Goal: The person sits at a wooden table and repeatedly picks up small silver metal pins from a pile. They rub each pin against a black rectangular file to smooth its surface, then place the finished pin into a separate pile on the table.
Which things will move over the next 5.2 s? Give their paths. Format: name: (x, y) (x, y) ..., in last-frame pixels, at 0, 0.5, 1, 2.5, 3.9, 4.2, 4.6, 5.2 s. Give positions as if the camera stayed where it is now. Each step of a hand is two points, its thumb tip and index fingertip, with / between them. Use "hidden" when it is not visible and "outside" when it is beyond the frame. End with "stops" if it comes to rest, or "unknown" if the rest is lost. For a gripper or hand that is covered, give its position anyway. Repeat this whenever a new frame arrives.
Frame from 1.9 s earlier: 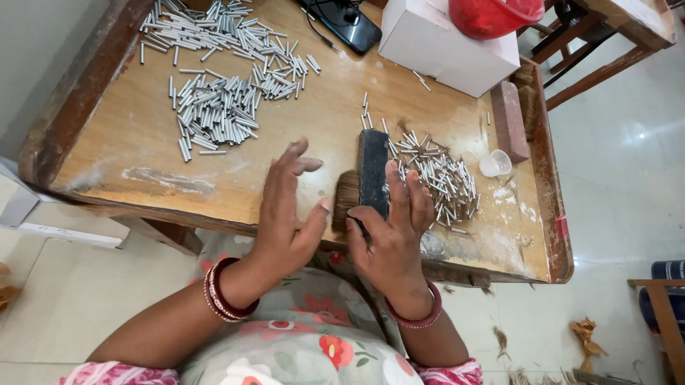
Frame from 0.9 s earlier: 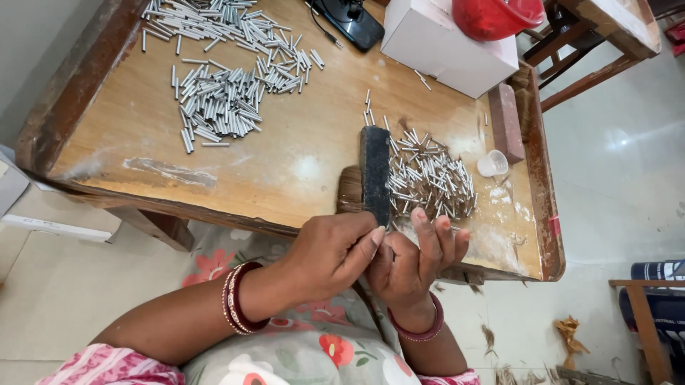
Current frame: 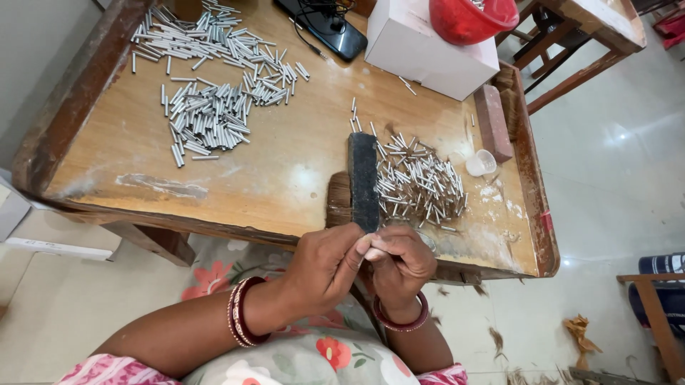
tuft of brown bristles: (370, 246) (424, 245) (411, 243) (399, 256) hidden hidden hidden hidden
left hand: (367, 242)/(356, 250) (250, 123)/(254, 123) (262, 134)/(269, 126) (376, 244)/(380, 246) (336, 236)/(342, 176) (361, 245)/(343, 179) (310, 207)/(291, 168) (332, 234)/(329, 226)
right hand: (368, 249)/(376, 243) (416, 241)/(420, 236) (408, 241)/(413, 234) (389, 260)/(408, 248) (384, 251)/(390, 229) (365, 238)/(369, 225) (342, 229)/(344, 225) (358, 226)/(361, 223)

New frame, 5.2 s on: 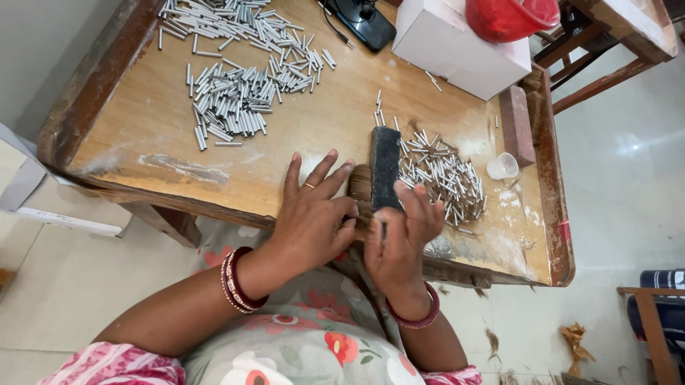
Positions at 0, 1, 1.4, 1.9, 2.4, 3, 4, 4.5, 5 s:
small silver metal tube: hidden hidden hidden (408, 230) (410, 245) (413, 254) hidden hidden hidden
tuft of brown bristles: (366, 222) (412, 239) (417, 240) (423, 241) (426, 261) (422, 260) hidden hidden hidden
left hand: (349, 224)/(347, 216) (341, 175)/(339, 171) (273, 97)/(277, 90) (396, 219)/(397, 220) (393, 231)/(397, 229) (400, 247)/(402, 248) (358, 225)/(363, 159) (331, 187)/(314, 142) (352, 230)/(348, 217)
right hand: (377, 217)/(379, 215) (414, 241)/(415, 235) (432, 238)/(433, 231) (429, 251)/(423, 241) (420, 256)/(432, 253) (414, 257)/(430, 255) (395, 223)/(407, 208) (363, 231)/(373, 225) (362, 223)/(366, 219)

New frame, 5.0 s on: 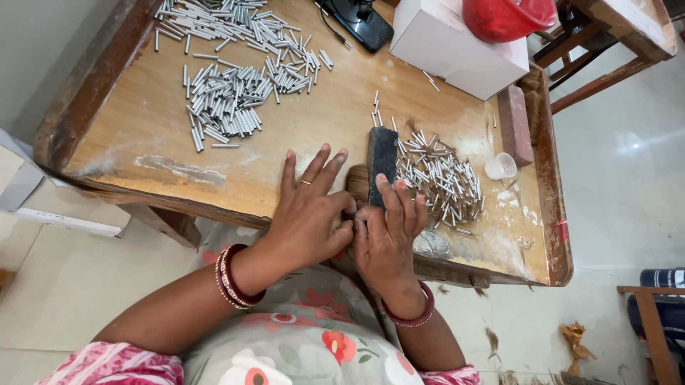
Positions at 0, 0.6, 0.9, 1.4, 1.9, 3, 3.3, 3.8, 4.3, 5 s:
tuft of brown bristles: hidden (393, 232) (385, 241) (384, 242) (430, 236) (427, 253) (417, 253) hidden hidden hidden
left hand: (348, 226)/(344, 213) (387, 233)/(374, 238) (381, 242)/(374, 242) (383, 241)/(371, 249) (266, 86)/(268, 88) (397, 228)/(399, 229) (397, 238)/(401, 238) (397, 245)/(398, 245) (399, 249)/(404, 247) (379, 222)/(364, 163)
right hand: (358, 219)/(362, 215) (392, 242)/(401, 236) (396, 242)/(394, 240) (378, 248)/(387, 238) (431, 239)/(433, 232) (430, 258)/(430, 247) (414, 251)/(427, 252) (409, 260)/(430, 251) (416, 249)/(423, 250) (382, 226)/(394, 222)

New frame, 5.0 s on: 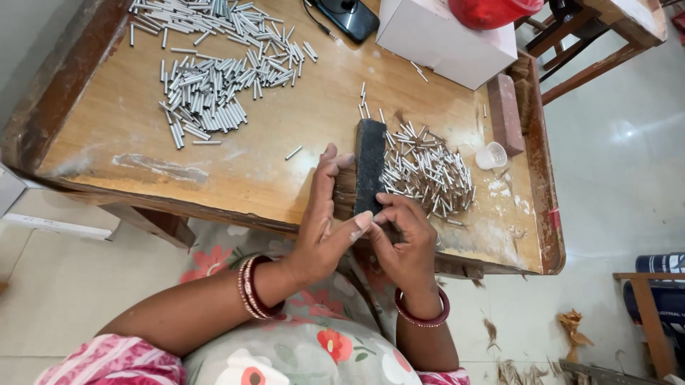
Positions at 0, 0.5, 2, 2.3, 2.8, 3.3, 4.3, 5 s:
small silver metal tube: (293, 153) (293, 153) (293, 153) (324, 175) (391, 223) (390, 236) (392, 252) hidden
tuft of brown bristles: hidden hidden (392, 241) (407, 237) (407, 237) (407, 248) hidden hidden
left hand: (364, 216)/(347, 157) (317, 199)/(310, 162) (373, 235)/(365, 230) (283, 148)/(286, 136) (386, 219)/(386, 217) (375, 222)/(380, 224) (378, 241)/(382, 244) (345, 226)/(352, 158)
right hand: (369, 221)/(381, 216) (340, 208)/(343, 206) (393, 238)/(394, 237) (418, 242)/(421, 232) (408, 244)/(403, 236) (404, 248)/(410, 239) (388, 247)/(400, 247) (395, 213)/(408, 195)

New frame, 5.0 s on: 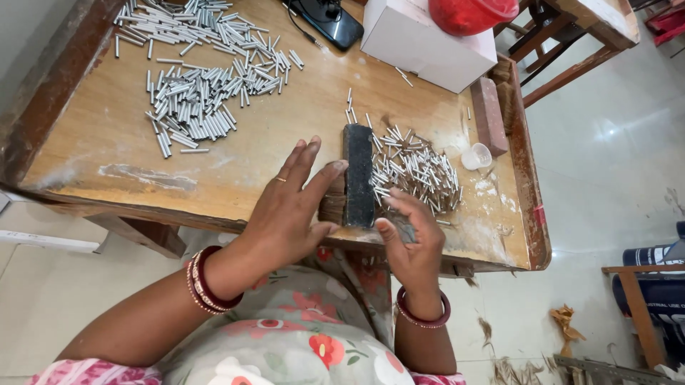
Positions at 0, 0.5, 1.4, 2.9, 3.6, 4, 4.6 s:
small silver metal tube: hidden hidden hidden hidden (393, 226) (390, 237) (390, 244)
tuft of brown bristles: hidden hidden (362, 216) (398, 232) (405, 237) (407, 247) (399, 251)
left hand: (336, 227)/(341, 160) (317, 200)/(295, 147) (327, 222)/(323, 205) (244, 108)/(245, 100) (385, 216)/(386, 217) (377, 227)/(380, 229) (377, 241)/(380, 238)
right hand: (385, 214)/(397, 196) (341, 234)/(355, 224) (366, 219)/(371, 216) (410, 237)/(414, 230) (407, 246)/(405, 237) (409, 252)/(408, 241) (378, 263)/(412, 244)

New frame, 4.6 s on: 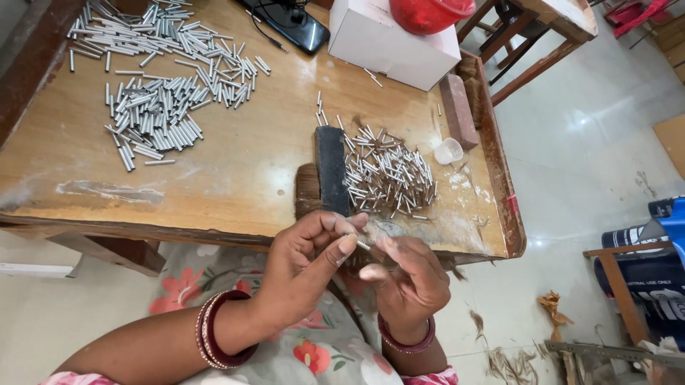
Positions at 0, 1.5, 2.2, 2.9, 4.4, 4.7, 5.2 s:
small silver metal tube: hidden hidden hidden hidden (330, 182) (358, 225) (359, 234)
tuft of brown bristles: hidden hidden hidden (336, 238) (373, 228) (375, 231) (367, 240)
left hand: (349, 243)/(353, 240) (326, 239)/(322, 179) (292, 229)/(288, 197) (323, 236)/(316, 226) (325, 190)/(333, 177) (345, 216)/(350, 219) (343, 227)/(348, 228)
right hand: (354, 265)/(384, 243) (336, 229)/(344, 218) (307, 224)/(310, 222) (343, 236)/(349, 230) (372, 228)/(373, 226) (378, 235)/(375, 230) (367, 241)/(379, 238)

